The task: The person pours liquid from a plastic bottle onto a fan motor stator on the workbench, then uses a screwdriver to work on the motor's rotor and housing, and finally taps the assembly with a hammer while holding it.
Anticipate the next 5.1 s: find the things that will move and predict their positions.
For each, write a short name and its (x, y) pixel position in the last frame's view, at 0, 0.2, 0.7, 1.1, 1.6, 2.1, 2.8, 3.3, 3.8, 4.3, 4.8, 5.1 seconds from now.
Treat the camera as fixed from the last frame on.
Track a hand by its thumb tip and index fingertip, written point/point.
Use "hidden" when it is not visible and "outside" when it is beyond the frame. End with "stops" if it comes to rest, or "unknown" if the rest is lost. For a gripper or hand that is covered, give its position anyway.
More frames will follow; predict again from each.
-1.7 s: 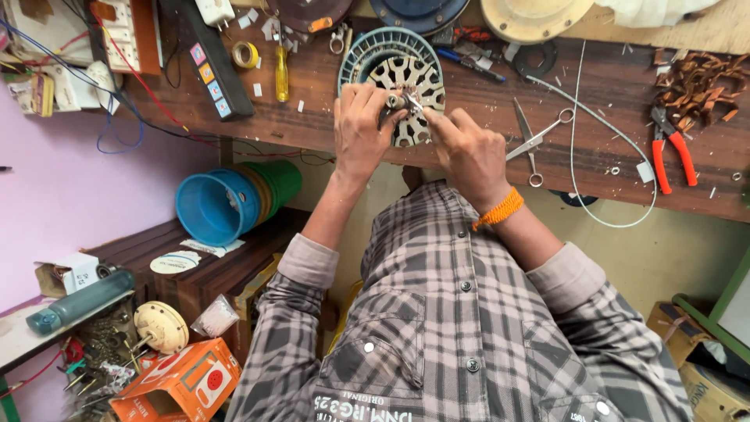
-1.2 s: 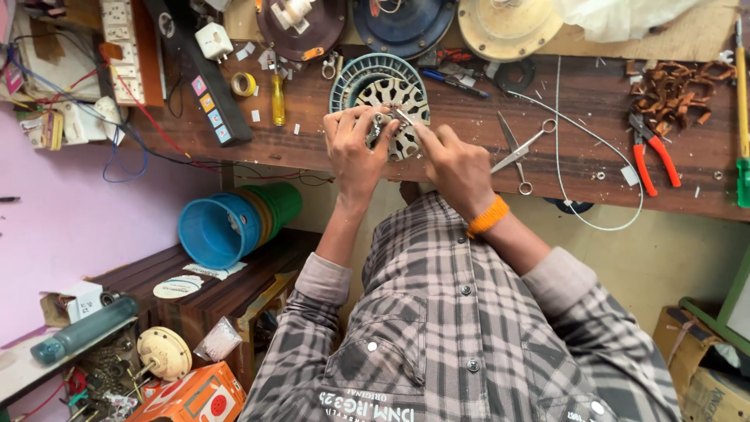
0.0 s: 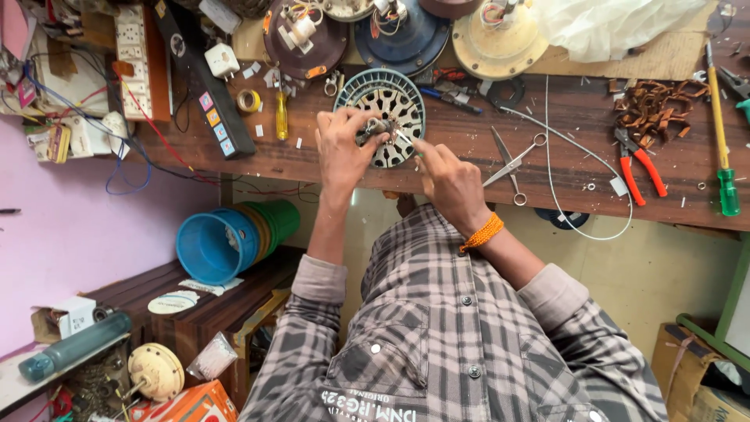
small green-handled screwdriver: (418, 150) (415, 147) (420, 144) (418, 141) (424, 155) (432, 160) (435, 153) (428, 163) (419, 150) (417, 151) (417, 152) (414, 146)
left hand: (388, 137)/(378, 115) (391, 135)/(379, 119) (392, 134)/(383, 117) (393, 134)/(388, 116) (395, 140)/(390, 119) (393, 134)/(384, 120) (405, 142)/(392, 124) (394, 139)/(389, 120) stops
right hand: (417, 163)/(416, 141) (413, 160)/(411, 140) (421, 159)/(409, 133) (421, 153)/(409, 133) (423, 165)/(415, 146) (432, 170)/(428, 148) (432, 165)/(429, 148) (432, 173)/(427, 154) (421, 166)/(417, 145) (423, 171)/(413, 143) (417, 164)/(410, 141) (416, 157)/(409, 134)

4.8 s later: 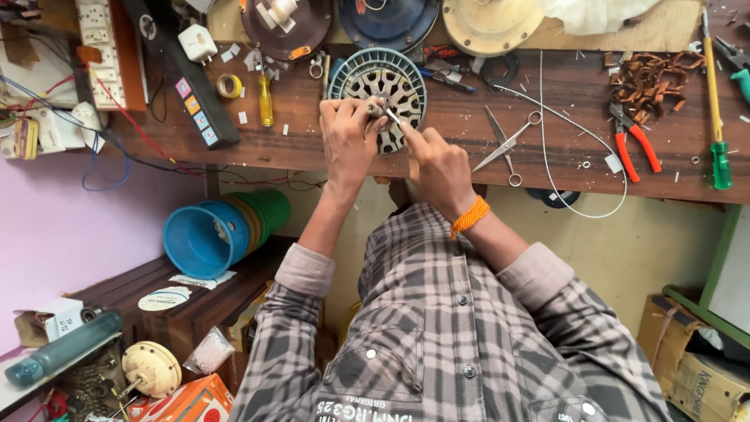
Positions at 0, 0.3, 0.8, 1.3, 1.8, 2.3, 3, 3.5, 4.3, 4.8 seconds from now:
small green-handled screwdriver: (408, 132) (405, 126) (412, 128) (421, 140) (427, 127) (440, 132) (409, 138) (410, 147) stops
right hand: (408, 145)/(400, 121) (407, 138)/(399, 114) (411, 135)/(407, 115) (420, 146)/(419, 130) (423, 138)/(422, 112) (432, 139)/(442, 111) (409, 153)/(403, 132) (407, 158)/(403, 132) stops

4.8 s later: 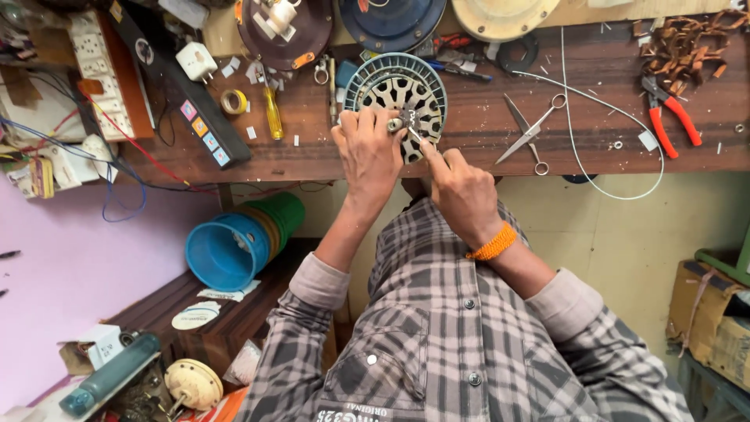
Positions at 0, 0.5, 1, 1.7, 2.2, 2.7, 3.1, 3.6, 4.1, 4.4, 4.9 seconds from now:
slotted metal fan stator with shaft: (401, 118) (398, 114) (395, 106) (391, 101) (393, 102) (395, 103) (397, 107) (400, 108) (419, 116) (416, 116) (421, 120)
blue plastic spool stand: (394, 97) (394, 97) (394, 97) (385, 88) (390, 88) (392, 87) (394, 88) (397, 88) (420, 95) (419, 96) (425, 103)
small green-handled screwdriver: (428, 150) (425, 144) (420, 139) (413, 129) (414, 121) (415, 120) (419, 135) (432, 149) (521, 195) (567, 220) (649, 155)
left hand: (405, 134)/(395, 116) (401, 127)/(390, 109) (402, 117)/(389, 100) (398, 112)/(388, 91) (398, 107)/(388, 91) (398, 112)/(392, 96) (396, 115)/(392, 94) (402, 115)/(398, 92) (414, 126)/(424, 100) (405, 133)/(414, 85) (352, 168)/(334, 145)
right hand: (435, 165)/(421, 134) (429, 162)/(418, 131) (429, 156)/(418, 122) (420, 152)/(413, 120) (419, 148)/(414, 112) (420, 144)/(413, 106) (422, 145)/(412, 109) (433, 161)/(430, 136) (519, 195)/(524, 181) (562, 217)/(566, 206) (634, 155)/(636, 146)

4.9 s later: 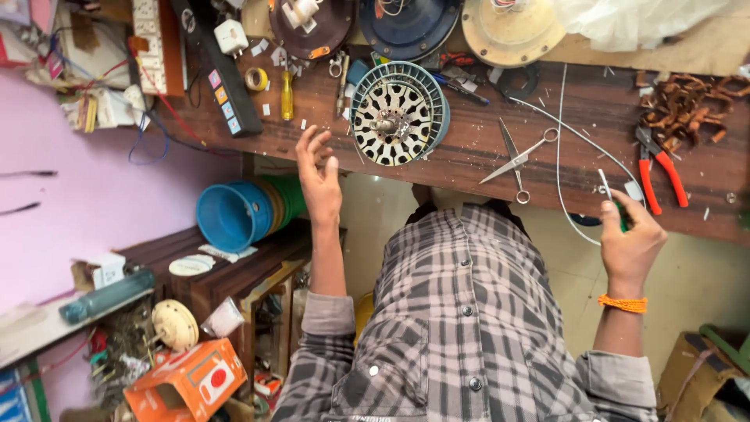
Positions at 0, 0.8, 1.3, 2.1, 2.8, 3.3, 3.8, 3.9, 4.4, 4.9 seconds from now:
small green-handled screwdriver: (615, 204) (609, 119) (609, 119) (609, 119) (609, 119) (561, 111) (434, 139) (435, 138) (434, 137) (436, 132)
left hand: (332, 158)/(318, 134) (347, 205)/(346, 195) (357, 174)/(357, 166) (372, 155)/(361, 137) (384, 148)/(375, 127) (393, 147)/(381, 127) (399, 142)/(386, 120) stops
right hand: (608, 203)/(613, 194) (626, 156)/(629, 136) (613, 180)/(603, 170) (654, 159)/(644, 148) (625, 161)/(624, 146) (583, 119)/(567, 103) (440, 146)/(435, 130) (441, 145)/(434, 129) (442, 142)/(433, 128) (447, 137)/(431, 123)

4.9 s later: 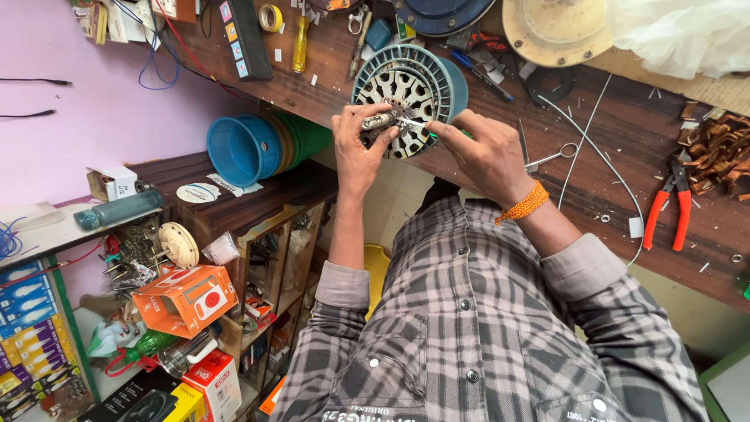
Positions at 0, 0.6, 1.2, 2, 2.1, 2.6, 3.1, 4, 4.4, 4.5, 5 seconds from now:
small green-handled screwdriver: (434, 130) (424, 125) (427, 121) (430, 131) (440, 146) (432, 132) (431, 159) (520, 146) (573, 164) (578, 158) (578, 158)
left hand: (401, 130)/(388, 107) (398, 130)/(390, 109) (400, 131)/(394, 107) (398, 129)/(391, 106) (399, 128)/(392, 106) (399, 127)/(393, 103) (399, 128)/(392, 105) (409, 124)/(399, 100) (324, 119)/(315, 100) (344, 137)/(326, 115) (409, 191)/(413, 177)
right hand: (444, 138)/(428, 123) (437, 130)/(420, 113) (443, 132)/(422, 114) (436, 137)/(427, 122) (442, 148)/(431, 134) (435, 139)/(428, 122) (445, 161)/(433, 146) (525, 147)/(529, 133) (597, 193)/(605, 178) (606, 207)/(612, 196) (506, 99)/(507, 80)

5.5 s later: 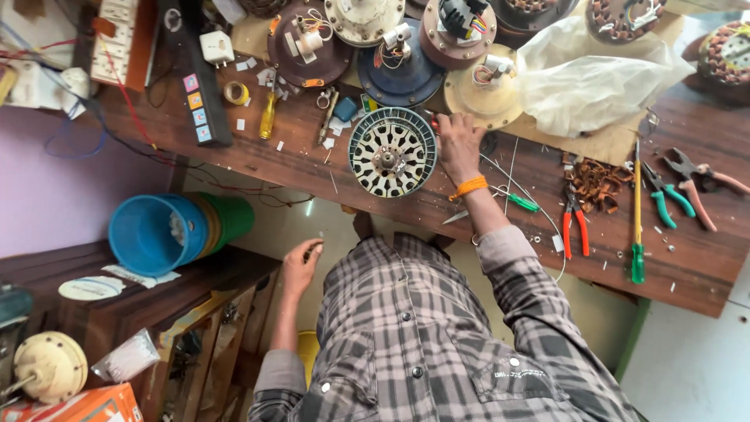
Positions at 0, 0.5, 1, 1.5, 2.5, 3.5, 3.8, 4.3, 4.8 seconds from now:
blue plastic spool stand: (393, 147) (393, 147) (393, 147) (393, 147) (400, 147) (402, 141) (407, 142) (407, 138) (397, 139)
brush-like tool with red and black handle: (438, 124) (510, 150) (446, 154) (501, 207) (416, 73) (476, 82) (500, 103) (468, 152) (555, 95)
left hand: (325, 239)/(324, 230) (406, 222)/(416, 199) (433, 175)/(444, 153) (439, 221)/(433, 192) (417, 191)/(366, 145) (391, 180)/(364, 144) (391, 184)/(368, 146) (389, 186)/(363, 145) (378, 185)/(361, 153)
right hand: (438, 129)/(437, 108) (503, 172)/(520, 158) (644, 201)/(643, 176) (480, 211)/(469, 200) (406, 104)/(412, 85) (465, 103)/(460, 95) (487, 135)/(486, 119) (479, 139)/(479, 130) (519, 101)/(530, 89)

